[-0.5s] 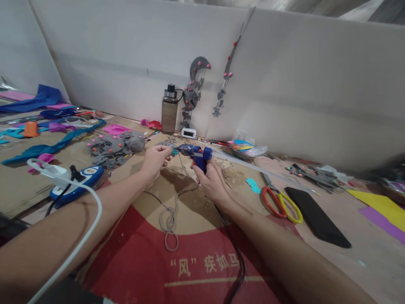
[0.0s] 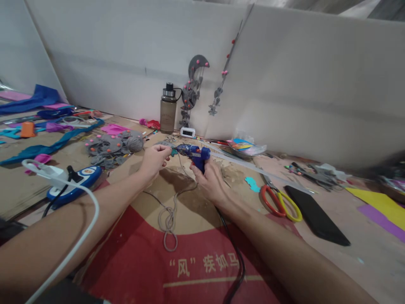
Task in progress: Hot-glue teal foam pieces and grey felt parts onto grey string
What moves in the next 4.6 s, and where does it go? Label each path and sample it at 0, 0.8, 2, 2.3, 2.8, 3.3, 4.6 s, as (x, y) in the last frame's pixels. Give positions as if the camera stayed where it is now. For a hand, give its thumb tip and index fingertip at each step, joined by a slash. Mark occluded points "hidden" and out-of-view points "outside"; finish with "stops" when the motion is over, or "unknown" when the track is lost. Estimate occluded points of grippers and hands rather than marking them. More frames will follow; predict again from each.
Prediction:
blue hot glue gun: (198, 155) (203, 155) (221, 163) (221, 163) (221, 163) (221, 163) hidden
small teal foam piece: (173, 152) (172, 150) (192, 161) (194, 162) (193, 167) (192, 172) (187, 161)
left hand: (173, 150)/(171, 152) (171, 148)/(169, 150) (192, 162)/(188, 164) (192, 157)/(188, 164) (183, 158)/(187, 160) (192, 170)/(191, 169) (193, 168)/(190, 165)
right hand: (193, 164)/(193, 159) (196, 161)/(197, 159) (194, 161)/(195, 160) (198, 161)/(196, 161) (199, 164)/(195, 166) (194, 167)/(189, 167) (195, 162)/(194, 167)

